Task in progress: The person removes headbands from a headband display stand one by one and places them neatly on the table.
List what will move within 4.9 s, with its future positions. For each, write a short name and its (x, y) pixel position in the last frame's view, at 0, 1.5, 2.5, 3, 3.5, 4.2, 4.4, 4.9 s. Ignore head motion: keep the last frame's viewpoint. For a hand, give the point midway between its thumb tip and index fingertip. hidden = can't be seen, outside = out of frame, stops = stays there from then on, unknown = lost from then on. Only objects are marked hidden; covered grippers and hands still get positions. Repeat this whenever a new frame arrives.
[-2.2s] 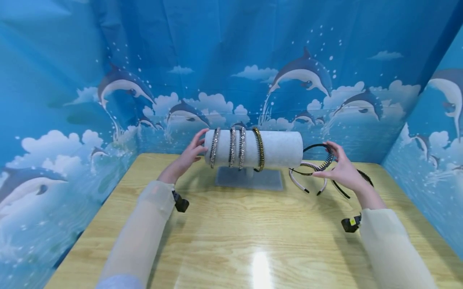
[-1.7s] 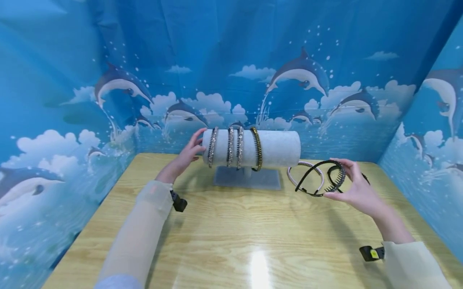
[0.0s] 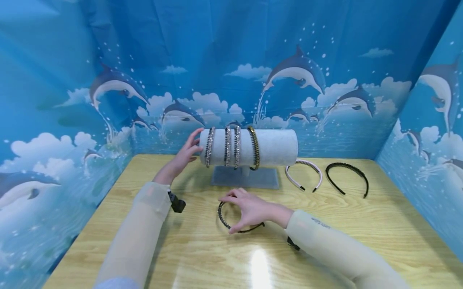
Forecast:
dark beaded headband: (237, 215) (239, 219) (218, 217) (206, 214) (202, 213) stops
right hand: (223, 215) (257, 209) (236, 225) (221, 226) (215, 226) (222, 206) (230, 193) (252, 143)

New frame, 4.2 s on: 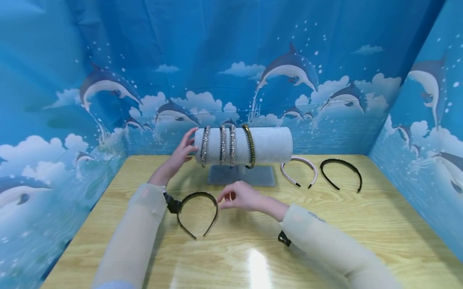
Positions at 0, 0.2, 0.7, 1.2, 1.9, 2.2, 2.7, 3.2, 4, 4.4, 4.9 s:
gold beaded headband: (250, 146) (250, 146) (250, 146) (251, 146) (249, 147) (249, 147) (249, 146) (248, 146) (271, 146) (285, 145) (299, 147)
right hand: (218, 206) (226, 192) (248, 142) (248, 135) (246, 137) (245, 138) (245, 138) (244, 140) (267, 139) (282, 138) (299, 141)

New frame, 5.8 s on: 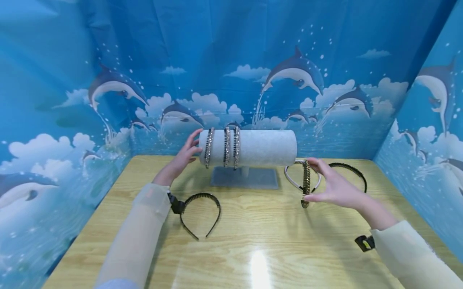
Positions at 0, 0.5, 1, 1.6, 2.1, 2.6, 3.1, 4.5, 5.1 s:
gold beaded headband: (306, 183) (284, 198) (266, 211) (260, 219) (261, 220) (264, 223) (265, 224) (246, 219) (247, 214)
right hand: (304, 177) (275, 194) (253, 209) (245, 223) (243, 224) (248, 210) (250, 206) (260, 210) (262, 208)

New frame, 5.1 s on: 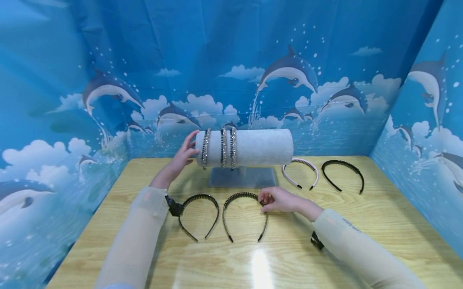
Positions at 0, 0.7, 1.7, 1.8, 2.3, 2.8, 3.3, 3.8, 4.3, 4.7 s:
silver rhinestone headband: (234, 147) (234, 147) (234, 147) (234, 148) (234, 148) (240, 147) (251, 148) (265, 147) (280, 146) (288, 146)
right hand: (260, 207) (250, 168) (226, 141) (226, 141) (228, 143) (235, 143) (246, 143) (260, 143) (273, 144) (284, 143)

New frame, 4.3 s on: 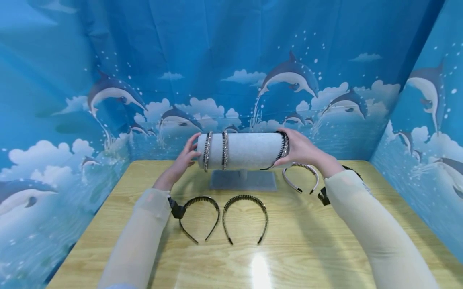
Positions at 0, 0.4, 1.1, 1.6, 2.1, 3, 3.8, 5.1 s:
silver rhinestone headband: (281, 149) (288, 150) (304, 156) (322, 175) (324, 192) (304, 212) (298, 214) (295, 217)
right hand: (274, 147) (284, 146) (310, 153) (330, 174) (321, 186) (289, 207) (281, 212) (305, 207)

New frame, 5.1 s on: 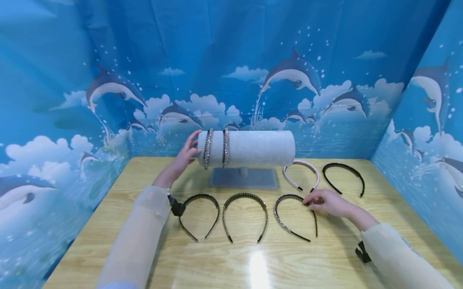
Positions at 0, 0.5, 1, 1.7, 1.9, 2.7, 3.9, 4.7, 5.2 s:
silver rhinestone headband: (226, 148) (226, 148) (226, 148) (226, 148) (226, 148) (226, 148) (231, 148) (256, 148) (270, 148)
right hand: (305, 205) (305, 211) (306, 210) (285, 154) (267, 140) (221, 139) (226, 143) (251, 144) (265, 144)

